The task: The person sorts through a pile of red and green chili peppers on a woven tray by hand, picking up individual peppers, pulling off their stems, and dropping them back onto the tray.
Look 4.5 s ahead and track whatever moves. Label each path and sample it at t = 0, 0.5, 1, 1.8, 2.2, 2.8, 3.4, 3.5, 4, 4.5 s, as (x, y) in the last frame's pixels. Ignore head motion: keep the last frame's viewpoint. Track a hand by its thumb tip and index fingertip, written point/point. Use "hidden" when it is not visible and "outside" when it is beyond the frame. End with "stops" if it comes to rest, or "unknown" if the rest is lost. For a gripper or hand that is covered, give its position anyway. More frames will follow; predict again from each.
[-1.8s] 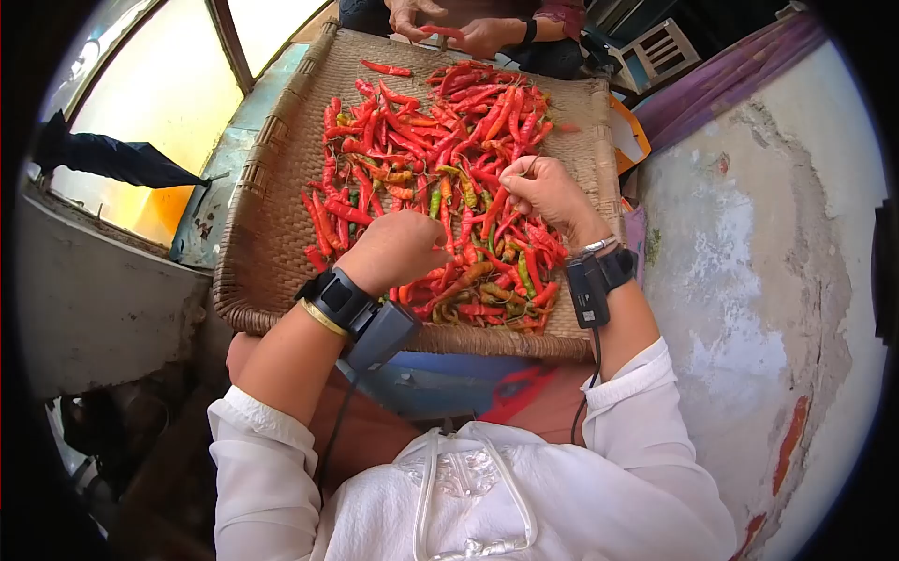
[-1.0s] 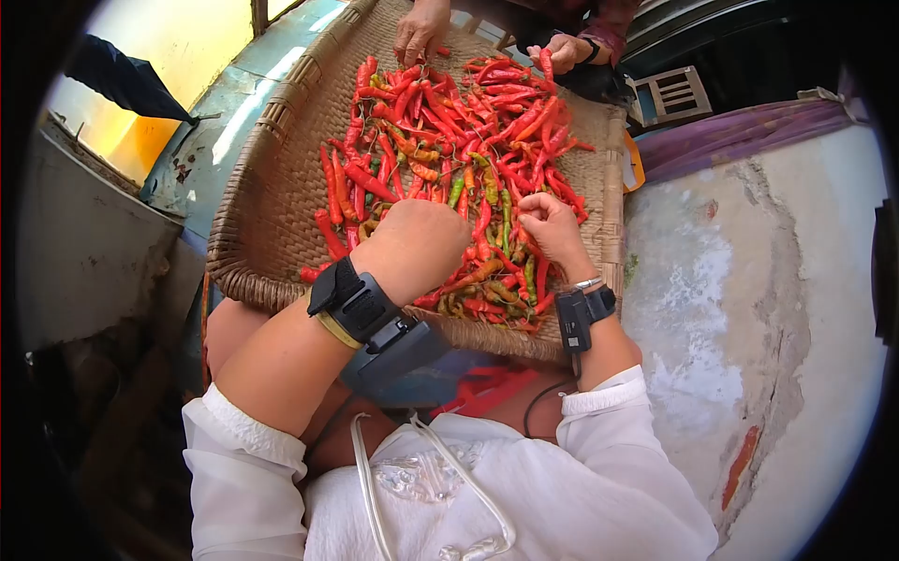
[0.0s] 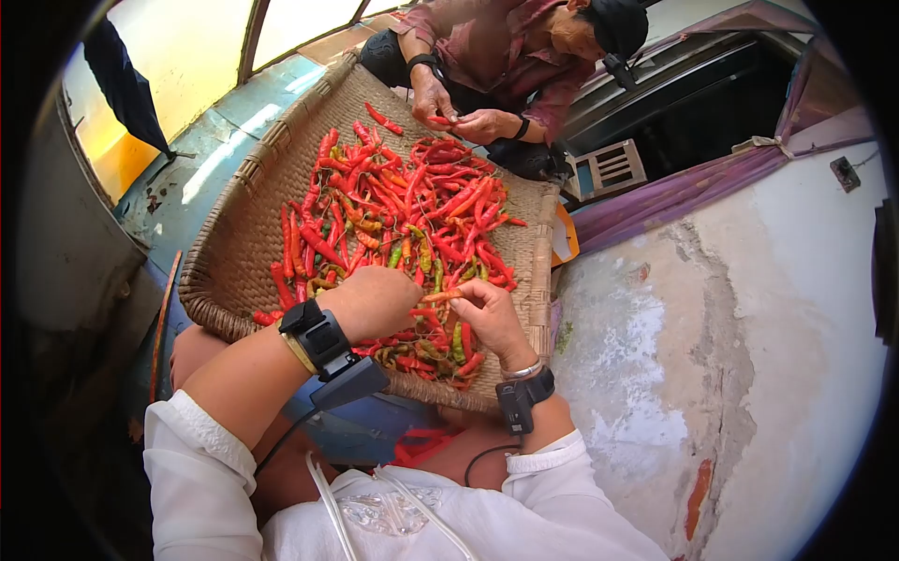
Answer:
orange chili pepper: (442, 296) (463, 286) (469, 203) stops
thick red chili pepper: hidden hidden (468, 327) (466, 326) (463, 293) hidden hidden hidden hidden hidden
small orange-red chili pepper: hidden hidden hidden hidden hidden (449, 313) (477, 276) (482, 262) hidden hidden
long green chili pepper: (437, 273) (437, 273) (437, 273) (437, 273) (437, 273) (437, 273) (437, 273) (437, 273) (437, 296) (460, 290)
left hand: (407, 327)/(407, 302) (426, 323)/(413, 318) (397, 328)/(385, 316) (452, 318)/(445, 307) (458, 324)/(446, 321) (437, 328)/(423, 321) (454, 330)/(445, 325) (427, 329)/(416, 320) (418, 330)/(411, 321) (442, 324)/(432, 314)
right hand: (454, 298)/(451, 300) (475, 305)/(471, 306) (483, 216)/(475, 213) (464, 314)/(468, 307) (483, 270)/(475, 271) (461, 325)/(470, 317) (471, 283)/(472, 295) (470, 271)/(474, 280) (446, 300)/(441, 293) (461, 286)/(451, 292)

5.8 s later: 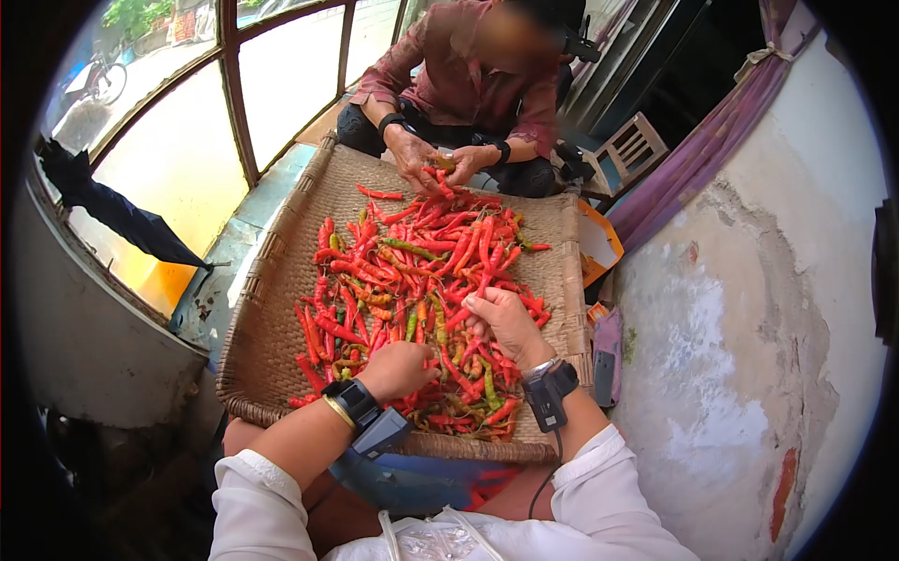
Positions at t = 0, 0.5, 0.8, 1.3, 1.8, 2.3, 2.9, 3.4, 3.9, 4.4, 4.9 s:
red chili pepper: hidden hidden hidden (490, 305) (463, 273) (449, 259) (449, 259) (449, 259) (449, 259) (449, 259) hidden
wrinkled light green chili pepper: (490, 388) (490, 388) (490, 388) (490, 388) (490, 388) (490, 388) (490, 388) (490, 388) (485, 371) (480, 351) (439, 261)
left hand: (437, 371)/(429, 359) (432, 382)/(428, 366) (435, 381)/(435, 369) (485, 353)/(471, 346) (454, 289)/(455, 297) (456, 384)/(462, 373) (483, 349)/(481, 348) (491, 373)/(499, 364) (478, 385)/(484, 378) (482, 344)/(484, 339) (495, 385)/(497, 381)
right hand: (468, 299)/(460, 303) (493, 356)/(488, 346) (519, 334)/(509, 331) (537, 312)/(528, 309) (542, 311)/(532, 309) (540, 315)/(531, 312) (507, 337)/(503, 328) (534, 309)/(525, 311) (499, 354)/(495, 347) (502, 376)/(498, 364) (512, 344)/(512, 337)

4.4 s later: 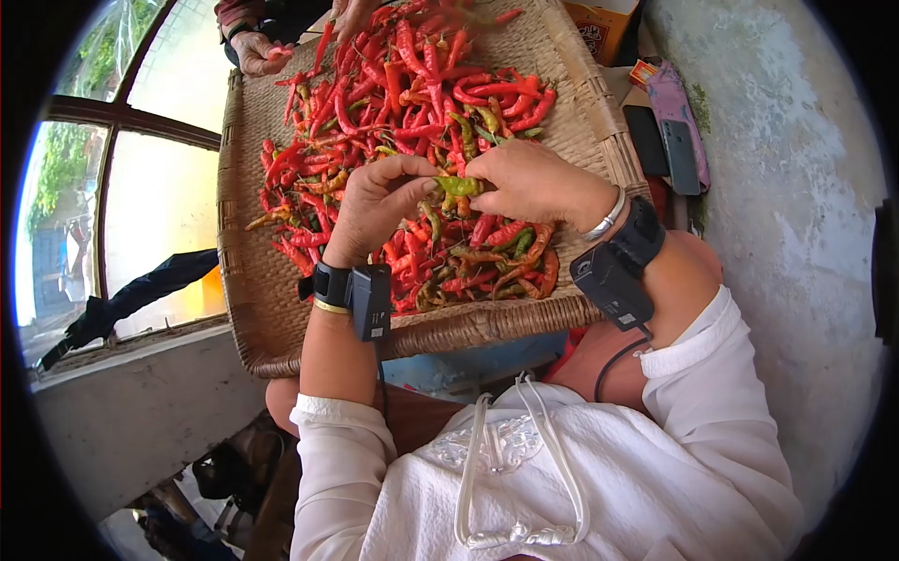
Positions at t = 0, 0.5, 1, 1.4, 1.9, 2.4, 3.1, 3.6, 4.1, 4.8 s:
wrinkled light green chili pepper: (458, 185) (346, 114) stops
red chili pepper: hidden hidden hidden (493, 218) (467, 226) (441, 235) hidden hidden hidden hidden
yellow-orange chili pepper: hidden hidden hidden hidden hidden hidden hidden (393, 147) (355, 89) (355, 89)
left hand: (430, 185)/(432, 175) (492, 225)/(495, 217) (467, 227)/(460, 233) (395, 155)/(407, 157) (487, 231)/(477, 215) (452, 212)/(450, 214) (444, 223)/(443, 216) (368, 161)/(373, 153) (422, 220)/(434, 215) (428, 190)/(427, 181)
right hand: (487, 213)/(480, 196) (475, 164)/(479, 152) (477, 158)/(482, 151) (478, 150)/(481, 139) (476, 166)/(481, 156) (469, 207)/(464, 194) (470, 120)/(463, 132) (463, 128)/(458, 138) (458, 138)/(452, 146) (456, 173)/(457, 166)

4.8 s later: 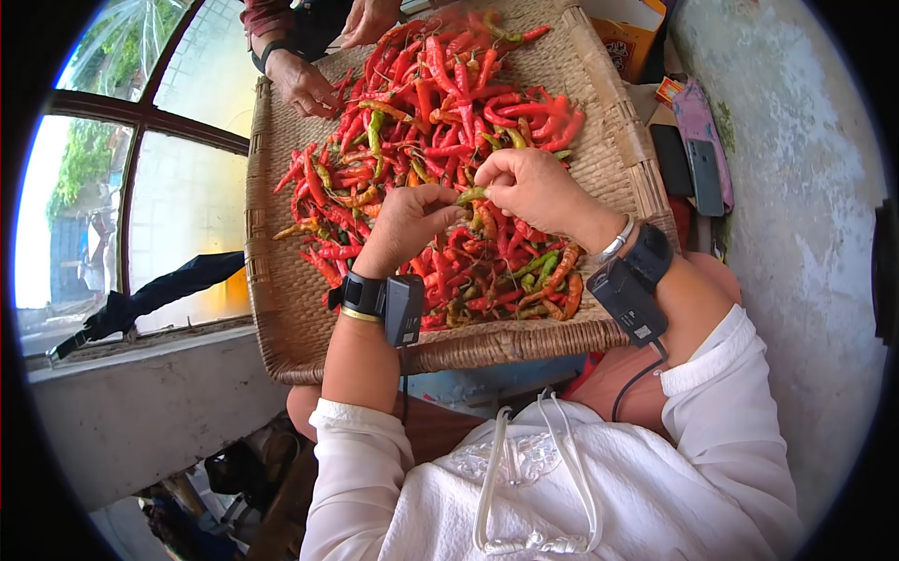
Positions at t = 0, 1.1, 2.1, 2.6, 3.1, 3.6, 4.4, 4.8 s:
glossy red chili pepper: hidden (463, 197) (388, 143) hidden hidden hidden hidden hidden
orange-green chili pepper: hidden hidden (477, 217) (480, 228) (467, 191) (411, 164) hidden hidden
left hand: (458, 211)/(457, 202) (425, 177)/(428, 170) (374, 149)/(385, 131) (471, 231)/(480, 232) (468, 195)/(473, 182) (392, 155)/(403, 155) (475, 201)/(470, 178) (486, 197)/(494, 197)
right hand: (486, 196)/(487, 189) (493, 177)/(507, 181) (484, 174)/(486, 181) (503, 218)/(502, 209) (482, 197)/(483, 188) (496, 169)/(500, 169) (503, 181)/(500, 173) (479, 182)/(483, 164)

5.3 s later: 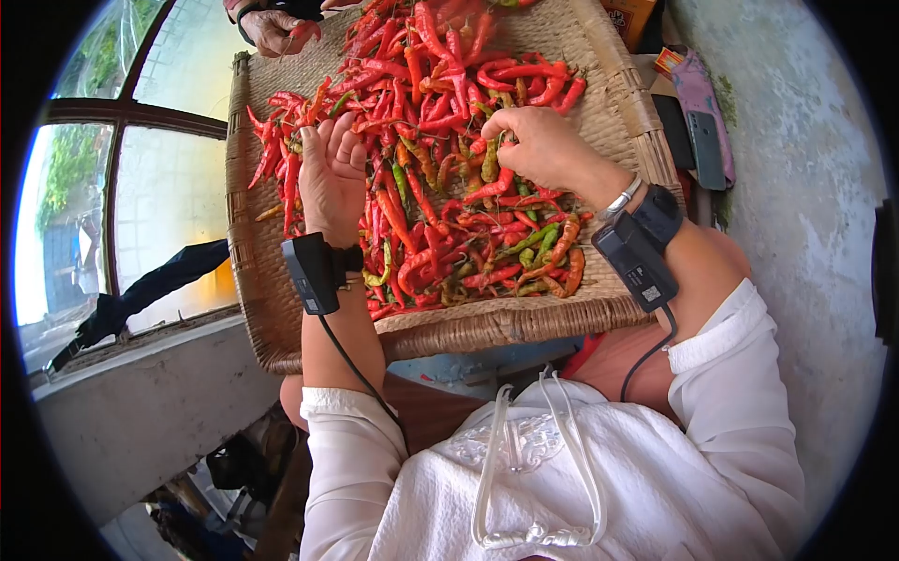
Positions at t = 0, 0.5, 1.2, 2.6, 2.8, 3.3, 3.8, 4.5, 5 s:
slender red chili pepper: (492, 188) (468, 149) hidden hidden hidden hidden hidden hidden hidden
yellow-green chili pepper: hidden hidden hidden (479, 171) (477, 171) (376, 65) (371, 56) stops
left hand: (307, 128)/(321, 117) (476, 190)/(479, 199) (455, 168)/(452, 150) (451, 178)/(455, 170) (431, 170)/(446, 170) (380, 134)/(385, 125) (288, 169)/(290, 178) (331, 243)/(331, 229) (386, 228)/(381, 206)
right hand: (501, 151)/(488, 135) (490, 106)/(484, 98) (479, 164)/(476, 155) (485, 181)/(458, 166) (481, 184)/(463, 168) (477, 158)/(470, 152) (480, 163)/(473, 154) (480, 178)/(476, 165) (458, 201)/(453, 174)

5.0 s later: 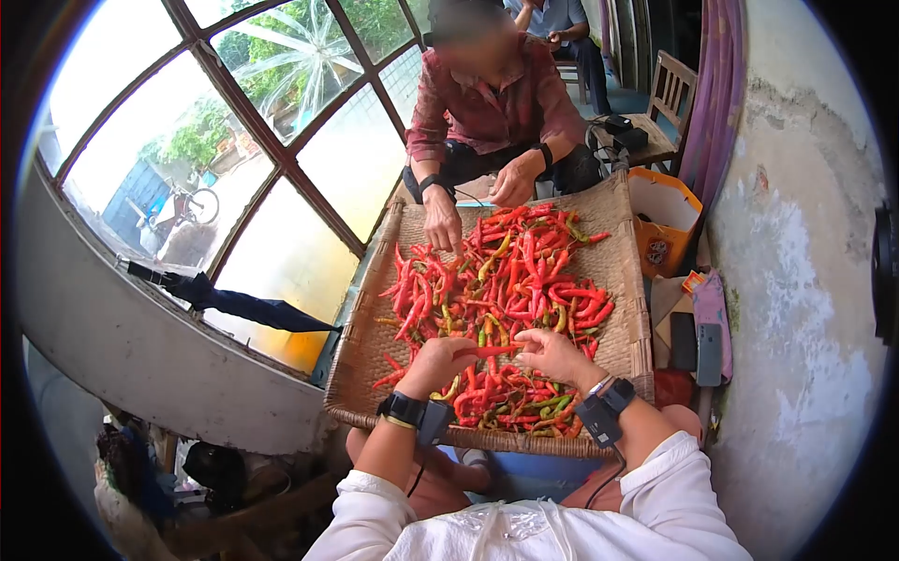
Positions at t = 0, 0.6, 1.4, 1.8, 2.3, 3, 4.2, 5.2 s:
long red chili pepper: (489, 351) (517, 348) (469, 298) hidden hidden hidden hidden hidden
left hand: (473, 359)/(474, 348) (503, 347)/(510, 340) (453, 310)/(457, 301) (443, 311)/(439, 307) (545, 365)/(548, 335) (514, 354)/(506, 351) (452, 295)/(459, 286) (533, 381)/(533, 366)
right hand: (516, 359)/(517, 344) (525, 358)/(524, 353) (554, 321)/(546, 324) (550, 327)/(546, 328) (564, 370)/(565, 357) (535, 354)/(532, 349) (554, 314)/(545, 316) (558, 393)/(562, 383)

